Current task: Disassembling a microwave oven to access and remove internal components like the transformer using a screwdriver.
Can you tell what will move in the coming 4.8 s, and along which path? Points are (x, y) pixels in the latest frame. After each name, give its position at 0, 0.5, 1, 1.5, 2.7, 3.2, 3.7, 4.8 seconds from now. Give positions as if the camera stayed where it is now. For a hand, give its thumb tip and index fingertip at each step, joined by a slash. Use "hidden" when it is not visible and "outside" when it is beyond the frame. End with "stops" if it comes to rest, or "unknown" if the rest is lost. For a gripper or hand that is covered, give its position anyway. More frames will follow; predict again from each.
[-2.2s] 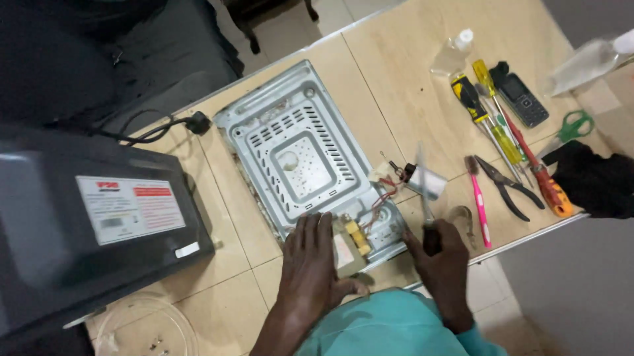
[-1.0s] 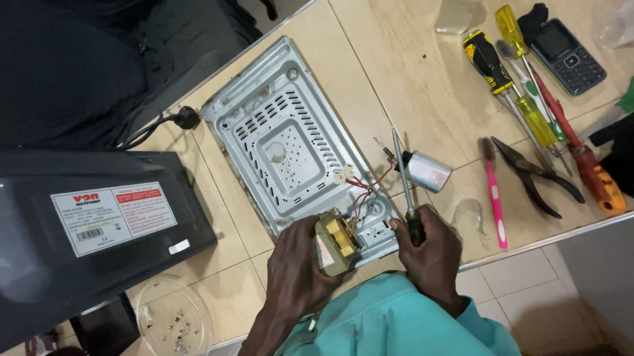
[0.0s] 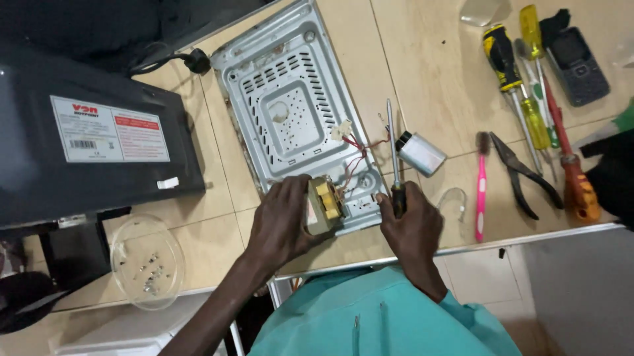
metal microwave base plate with transformer: (299, 127) (287, 145) (338, 114) (311, 136) (305, 152) (306, 148) (308, 146) (309, 143)
black-handled screwdriver: (397, 182) (404, 176) (442, 165) (419, 181) (394, 212) (395, 208) (397, 206) (404, 200)
left hand: (326, 238)/(311, 179) (321, 263)/(304, 239) (315, 254)/(330, 242) (325, 238)/(333, 227) (328, 245)/(339, 234) (326, 247)/(337, 238) (327, 248)/(338, 240) (329, 200)/(280, 208)
right hand: (379, 195)/(398, 204) (387, 189)/(401, 200) (419, 186)/(416, 170) (394, 209)/(403, 163) (376, 246)/(402, 240) (376, 246)/(399, 237) (379, 243)/(401, 236) (385, 236)/(407, 228)

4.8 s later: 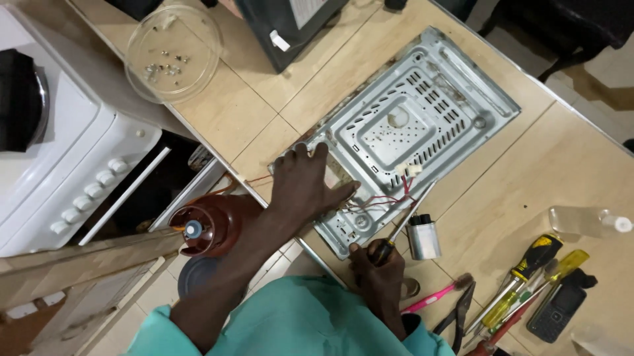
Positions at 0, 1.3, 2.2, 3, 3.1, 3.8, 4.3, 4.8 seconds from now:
metal microwave base plate with transformer: (391, 141) (394, 139) (370, 149) (337, 151) (330, 151) (318, 149) (319, 148) (292, 156)
black-handled screwdriver: (390, 241) (388, 240) (471, 245) (336, 236) (333, 232) (331, 229) (312, 228) (302, 232)
left hand: (356, 186)/(322, 149) (356, 184)/(324, 150) (289, 222)/(282, 202) (295, 221)/(279, 184) (292, 222)/(276, 185) (289, 222)/(277, 184) (289, 220)/(282, 185) (285, 224)/(286, 208)
right hand: (353, 244)/(370, 257) (353, 243)/(367, 253) (449, 255)/(452, 256) (335, 253)/(339, 233) (339, 248)/(338, 229) (337, 243)/(339, 228) (325, 260)/(328, 267) (303, 251)/(302, 220)

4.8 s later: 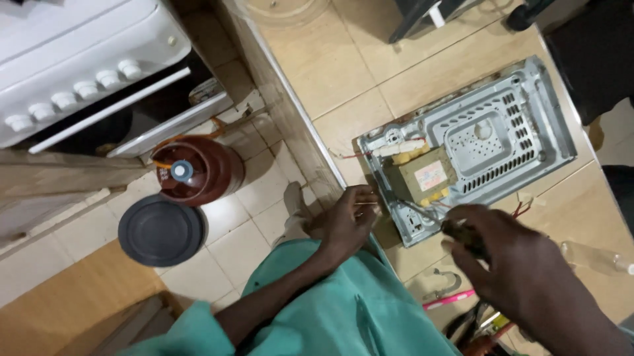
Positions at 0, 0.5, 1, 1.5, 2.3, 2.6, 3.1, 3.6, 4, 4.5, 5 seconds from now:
metal microwave base plate with transformer: (464, 150) (459, 154) (459, 159) (464, 162) (477, 158) stops
black-handled screwdriver: (451, 228) (445, 226) (437, 220) (452, 225) (468, 245) (477, 242) (495, 236) (497, 229) (500, 237) (489, 241) (483, 237)
left hand: (375, 207)/(373, 191) (370, 185)/(375, 201) (389, 210)/(381, 192) (382, 195)/(386, 196) (426, 238)/(430, 217) (433, 223)/(447, 217) (456, 228)/(477, 217) (457, 223)/(471, 214) (450, 226)/(481, 216) (469, 239)/(467, 224) (473, 243)/(473, 218)
right hand: (450, 247)/(450, 216) (448, 247)/(463, 238) (476, 252)/(475, 256) (470, 249)/(465, 235) (496, 270)/(480, 271) (493, 295)/(497, 239) (567, 270)/(532, 258) (554, 276)/(530, 257) (560, 280)/(539, 247) (519, 284)/(530, 245) (521, 268)/(520, 245)

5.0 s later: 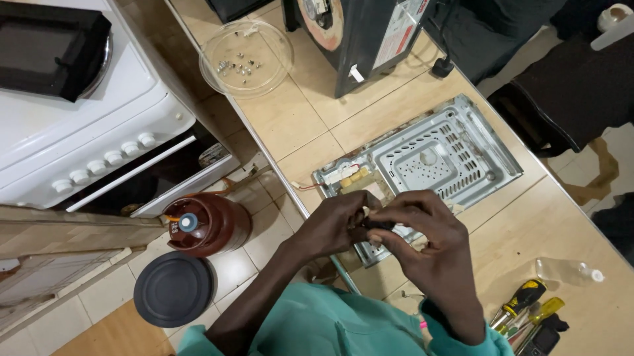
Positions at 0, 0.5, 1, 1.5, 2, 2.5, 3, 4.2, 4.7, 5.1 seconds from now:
metal microwave base plate with transformer: (415, 181) (415, 181) (415, 181) (415, 181) (412, 179) (409, 177) (406, 191) (409, 180) (403, 182) (409, 168)
black-handled screwdriver: (369, 222) (372, 218) (365, 219) (342, 214) (305, 220) (313, 175) (321, 141) (321, 106) (315, 101) (314, 90)
left hand: (382, 237)/(378, 216) (377, 237)/(388, 206) (363, 228)/(382, 200) (369, 233)/(355, 217) (338, 235)/(320, 217) (343, 199)/(331, 170) (328, 150)/(340, 152) (318, 119)/(337, 111) (306, 99)/(328, 105) (318, 122)/(320, 93)
right hand: (369, 232)/(372, 216) (375, 231)/(381, 206) (387, 225)/(374, 223) (359, 240)/(363, 232) (346, 230)/(359, 234) (355, 228)/(356, 234) (344, 244)/(353, 248) (349, 229)/(353, 230) (343, 234)/(356, 236) (349, 224)/(356, 226)

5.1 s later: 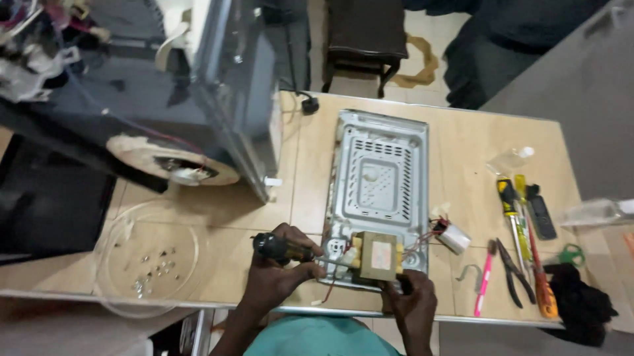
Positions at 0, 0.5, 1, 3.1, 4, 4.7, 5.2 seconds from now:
metal microwave base plate with transformer: (378, 198) (372, 194) (372, 191) (368, 202) (397, 194) stops
black-handled screwdriver: (295, 252) (271, 250) (255, 247) (288, 238) (471, 272) (448, 272) (442, 269)
left hand: (326, 272)/(303, 249) (303, 264)/(285, 247) (282, 261)/(268, 246) (283, 237)/(311, 238) (444, 275)/(459, 268) (419, 267)/(439, 266) (422, 269)/(437, 265)
right hand: (392, 283)/(395, 277) (389, 284)/(396, 278) (393, 286)/(395, 282) (377, 272)/(382, 277) (474, 279)/(488, 264) (449, 282)/(463, 264) (444, 281)/(456, 262)

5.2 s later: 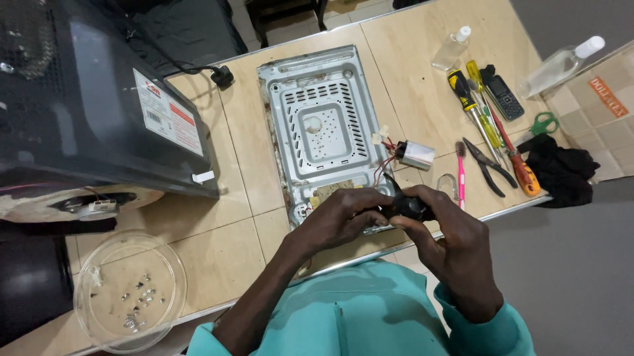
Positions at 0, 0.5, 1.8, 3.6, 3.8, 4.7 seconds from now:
black-handled screwdriver: (398, 207) (380, 228) (360, 222) hidden hidden (393, 225)
left hand: (382, 213)/(397, 202) (377, 233)/(369, 216) (371, 223)/(389, 215) (384, 224)/(386, 222) (372, 217)/(385, 211) (367, 228)/(396, 214)
right hand: (396, 221)/(405, 197) (399, 233)/(372, 219) (390, 245)/(368, 240) (380, 216)/(377, 215) (385, 239)/(368, 234) (403, 241)/(394, 197)

